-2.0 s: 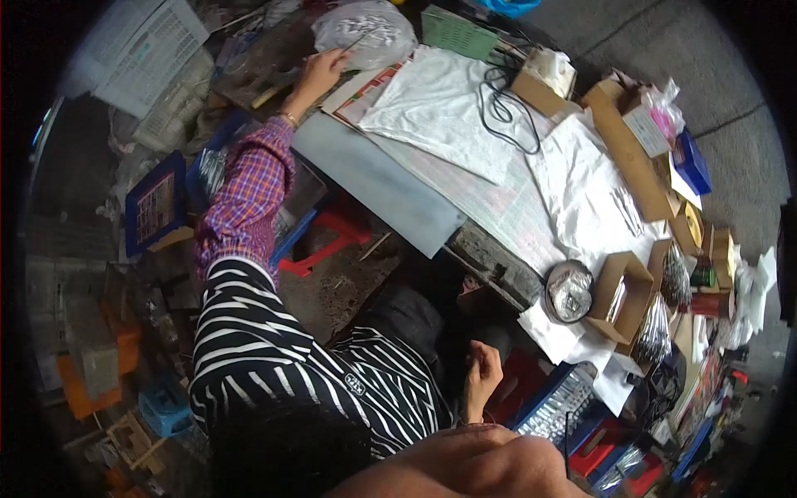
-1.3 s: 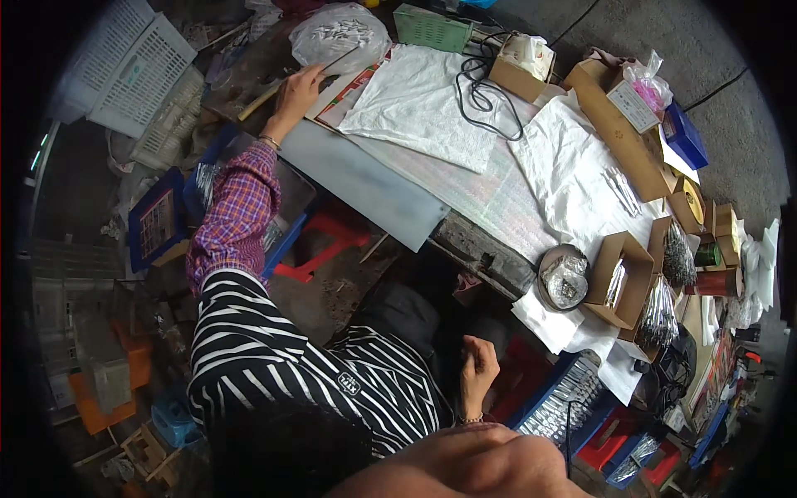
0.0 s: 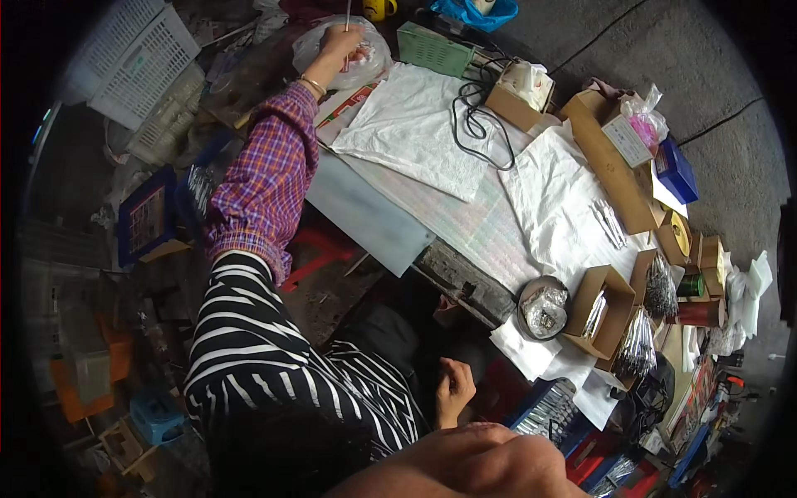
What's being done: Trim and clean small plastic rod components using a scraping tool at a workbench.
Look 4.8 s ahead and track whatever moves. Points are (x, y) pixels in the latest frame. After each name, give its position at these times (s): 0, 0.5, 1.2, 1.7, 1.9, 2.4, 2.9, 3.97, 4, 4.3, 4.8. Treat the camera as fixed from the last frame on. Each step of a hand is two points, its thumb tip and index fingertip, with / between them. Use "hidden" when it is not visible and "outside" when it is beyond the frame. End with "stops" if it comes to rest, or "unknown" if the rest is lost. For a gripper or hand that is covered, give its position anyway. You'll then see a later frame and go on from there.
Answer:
red-handled screwdriver: (346, 32) (400, 52) (394, 68) (346, 42) (331, 56) (341, 76) (373, 95) (587, 189) (586, 191) (591, 196) (578, 178)
left hand: (366, 33)/(370, 32) (404, 38)/(407, 40) (406, 68)/(402, 64) (345, 55)/(356, 46) (339, 62)/(340, 53) (341, 81)/(344, 75) (377, 111)/(383, 110) (581, 193)/(583, 188) (581, 193)/(583, 188) (585, 199)/(586, 192) (568, 197)/(564, 192)

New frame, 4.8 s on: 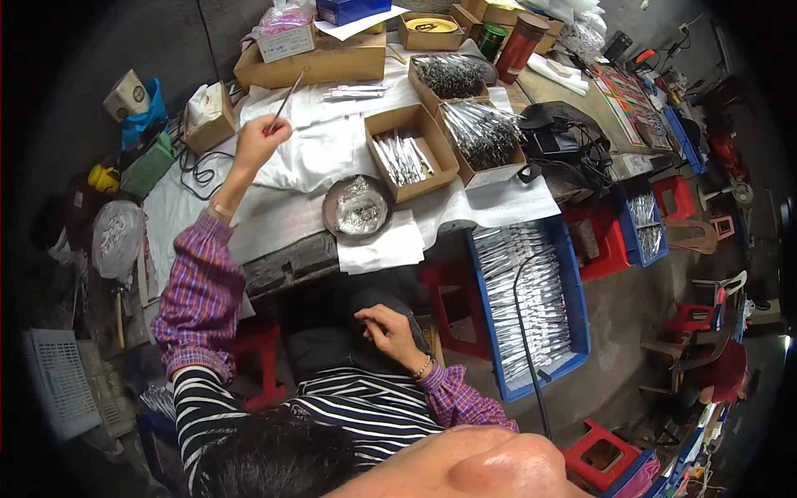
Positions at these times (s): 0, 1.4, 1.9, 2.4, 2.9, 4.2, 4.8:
red-handled screwdriver: (278, 115) (346, 317) (338, 318) (355, 324) (360, 328) (363, 333) (340, 326)
left hand: (287, 132)/(285, 133) (351, 333)/(351, 323) (350, 337)/(352, 333) (364, 344)/(366, 340) (366, 349)/(366, 347) (371, 351)/(366, 345) (349, 347)/(349, 343)
right hand: (369, 322)/(360, 316) (388, 336)/(378, 329) (395, 333)/(387, 326) (383, 344)/(382, 328) (377, 349)/(378, 333) (381, 342)/(378, 332) (390, 331)/(385, 322)

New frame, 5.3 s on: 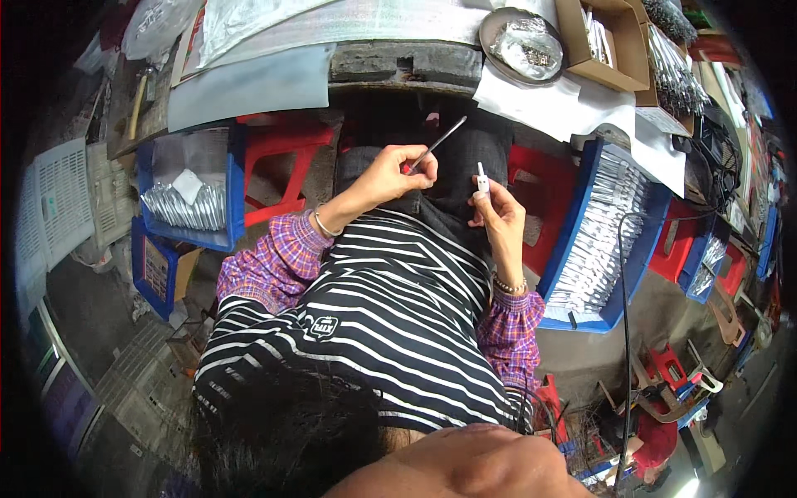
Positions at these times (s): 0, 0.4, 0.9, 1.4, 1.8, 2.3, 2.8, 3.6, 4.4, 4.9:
red-handled screwdriver: (426, 153) (430, 185) (429, 195) (430, 196) (431, 198) (430, 204) (429, 200) (433, 197) (428, 196) (425, 196)
left hand: (429, 183)/(430, 181) (417, 202)/(427, 186) (417, 213)/(430, 188) (418, 207)/(429, 190) (416, 200)/(429, 196) (419, 208)/(427, 208) (418, 214)/(424, 201) (421, 209)/(430, 194) (419, 198)/(425, 207) (417, 205)/(423, 197)

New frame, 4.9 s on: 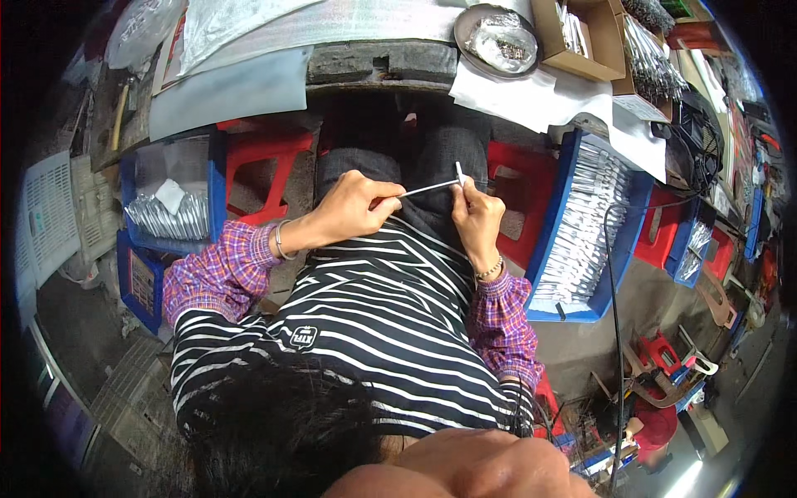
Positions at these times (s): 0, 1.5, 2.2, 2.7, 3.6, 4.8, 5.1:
red-handled screwdriver: (405, 194) (457, 175) (445, 164) (448, 176) (159, 193) (159, 185) (211, 180)
slim silver rod with white plastic tip: (462, 182) (460, 187) (450, 196) (465, 200) (459, 192) (449, 189) (445, 186)
folded white tissue: (171, 195) (171, 195) (171, 195) (171, 195) (171, 195) (176, 193) (211, 178)
left hand: (397, 203)/(403, 195) (441, 196)/(448, 176) (441, 204)/(443, 174) (438, 209)/(442, 180) (173, 181)/(168, 196) (174, 184)/(161, 183) (210, 172)/(204, 153)
right hand: (457, 184)/(460, 177) (454, 194)/(457, 178) (452, 199)/(450, 181) (476, 182)/(465, 176) (463, 170)/(450, 167) (447, 187)/(443, 163) (442, 180)/(438, 158)

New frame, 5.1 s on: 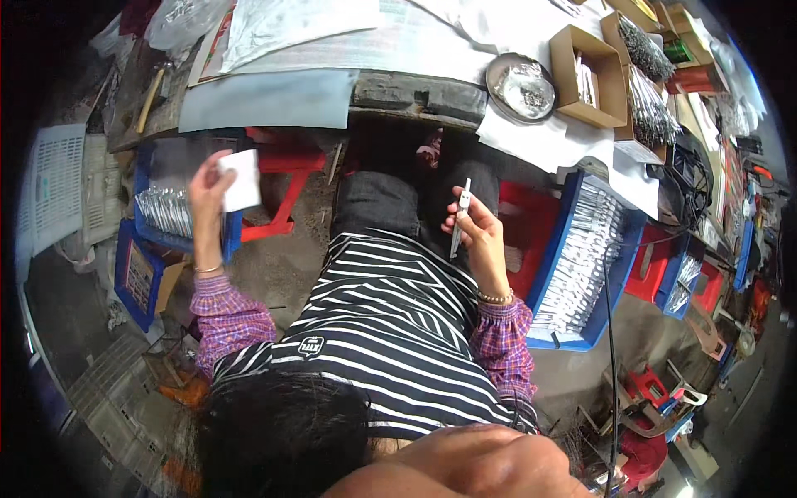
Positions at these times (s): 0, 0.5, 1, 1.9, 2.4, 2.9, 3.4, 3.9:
red-handled screwdriver: (232, 184) (474, 222) (467, 210) (388, 149) (166, 166) (181, 150) (222, 109) (244, 120)
slim silver rod with white plastic tip: (461, 217) (460, 237) (461, 236) (465, 240) (463, 239) (504, 250) (596, 285) hidden
folded white tissue: (239, 181) (453, 228) (448, 219) (384, 171) (188, 180) hidden hidden hidden
left hand: (234, 175)/(230, 155) (465, 213)/(471, 199) (456, 203)/(466, 192) (386, 159)/(391, 138) (176, 165)/(167, 160) (187, 147)/(184, 144) (232, 117)/(233, 107) (254, 125)/(255, 114)
right hand: (459, 211)/(456, 191) (456, 221)/(452, 204) (457, 228)/(448, 210) (474, 216)/(440, 213) (473, 216)/(445, 218) (503, 244)/(490, 237) (591, 281)/(598, 274) (591, 264)/(594, 255)

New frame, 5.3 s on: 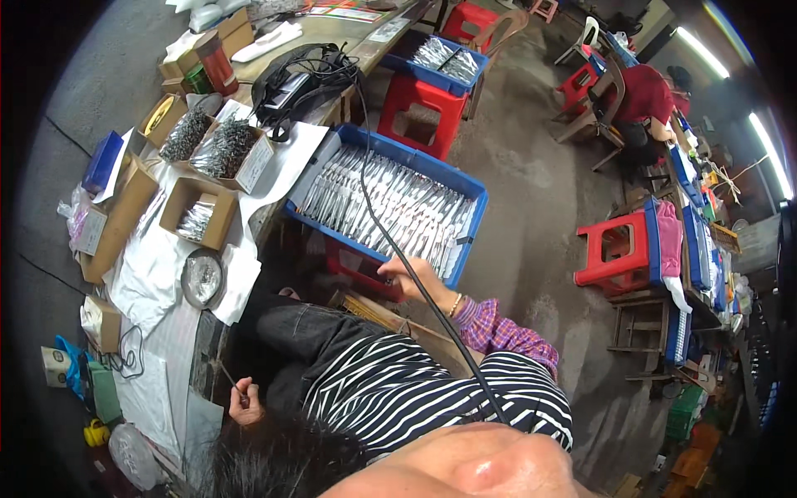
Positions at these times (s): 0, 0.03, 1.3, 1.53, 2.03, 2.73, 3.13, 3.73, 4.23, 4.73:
red-handled screwdriver: (237, 387) (238, 386) (268, 368) (271, 363) (275, 361) (276, 362) (279, 362) (283, 356) (286, 356) (290, 356)
left hand: (251, 385)/(250, 380) (254, 381)/(253, 376) (283, 373)/(280, 367) (287, 371)/(285, 366) (291, 366)/(288, 360) (294, 370)/(291, 363) (296, 369)/(292, 362) (297, 365)/(294, 357) stops
right hand: (400, 277)/(387, 270) (400, 282)/(386, 275) (371, 329)/(356, 330) (369, 331)/(357, 331) (368, 333)/(355, 332) (370, 332)/(355, 330) (368, 332)/(355, 330) (366, 327)/(355, 327) (366, 325)/(354, 324) (359, 326)/(350, 325)

